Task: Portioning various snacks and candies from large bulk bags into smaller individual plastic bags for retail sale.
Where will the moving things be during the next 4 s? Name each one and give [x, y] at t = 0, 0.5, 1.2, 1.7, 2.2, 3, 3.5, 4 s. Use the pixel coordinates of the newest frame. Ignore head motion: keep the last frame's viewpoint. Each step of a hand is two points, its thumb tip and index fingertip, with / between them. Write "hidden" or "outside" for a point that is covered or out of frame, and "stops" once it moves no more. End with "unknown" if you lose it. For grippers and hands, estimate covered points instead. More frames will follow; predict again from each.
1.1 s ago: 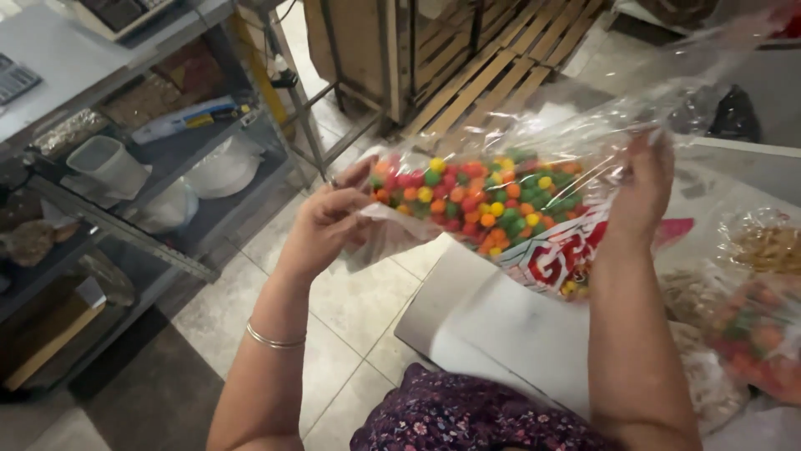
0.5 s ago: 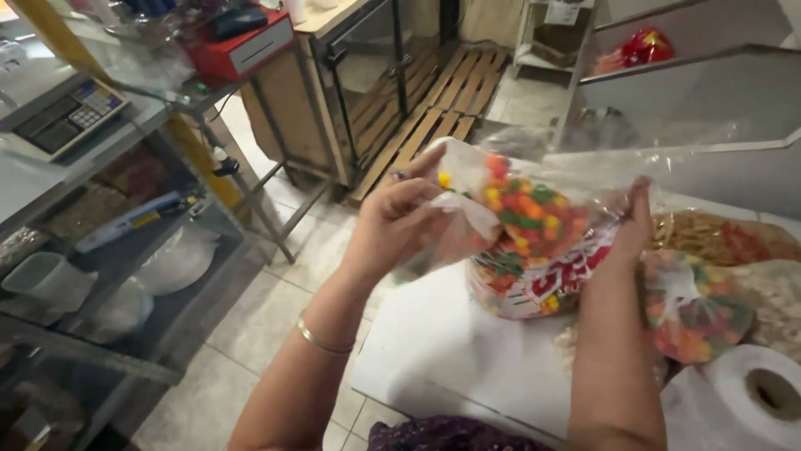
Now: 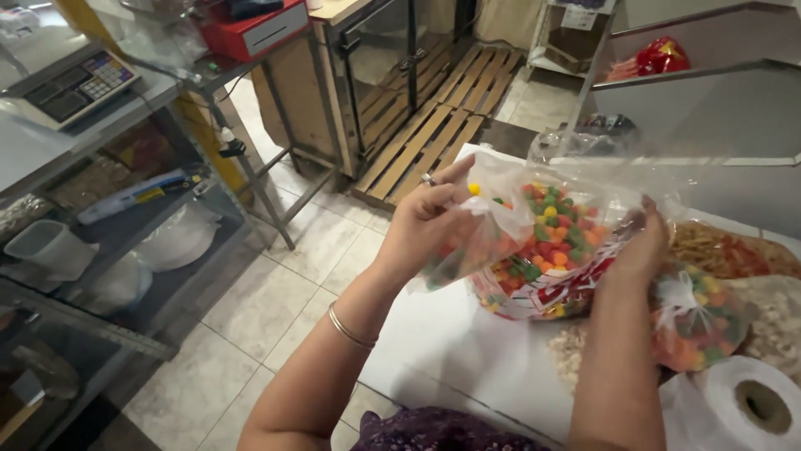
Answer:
small translucent plastic bag of colorful candy balls: [473, 236] [466, 270] [455, 353] [482, 365] [489, 353] [488, 336] [464, 366] [405, 340]
left hand: [472, 214]/[474, 219] [450, 260]/[459, 258] [407, 364]/[406, 364] [438, 282]/[438, 249] [517, 294]/[529, 228] [442, 340]/[466, 316] [411, 322]/[388, 318] [459, 372]/[454, 354]
right hand: [644, 206]/[647, 203] [617, 237]/[623, 214] [540, 348]/[539, 345] [582, 362]/[581, 358] [570, 358]/[573, 357] [569, 357]/[571, 349] [578, 362]/[574, 355] [469, 381]/[466, 380]

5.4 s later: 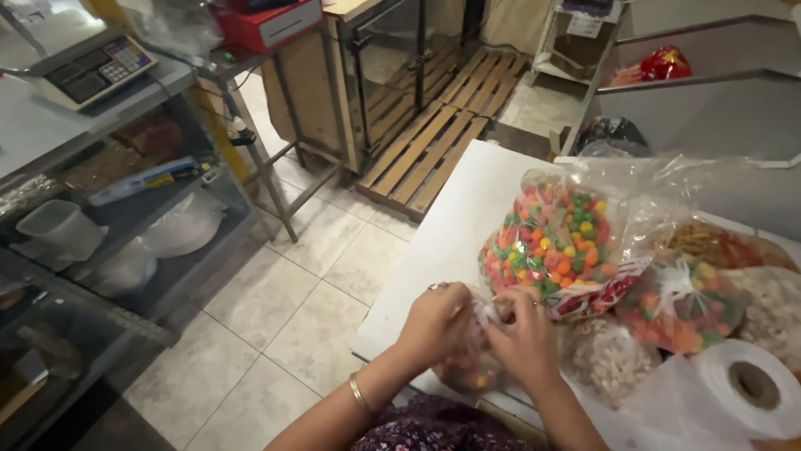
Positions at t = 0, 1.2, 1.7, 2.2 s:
small translucent plastic bag of colorful candy balls: [473, 357] [468, 372] [472, 382] [470, 375]
left hand: [472, 316]/[461, 312] [467, 337]/[461, 331] [469, 346]/[461, 348] [464, 347]/[466, 349]
right hand: [485, 320]/[494, 310] [478, 326]/[476, 317] [487, 352]/[480, 340] [486, 350]/[497, 362]

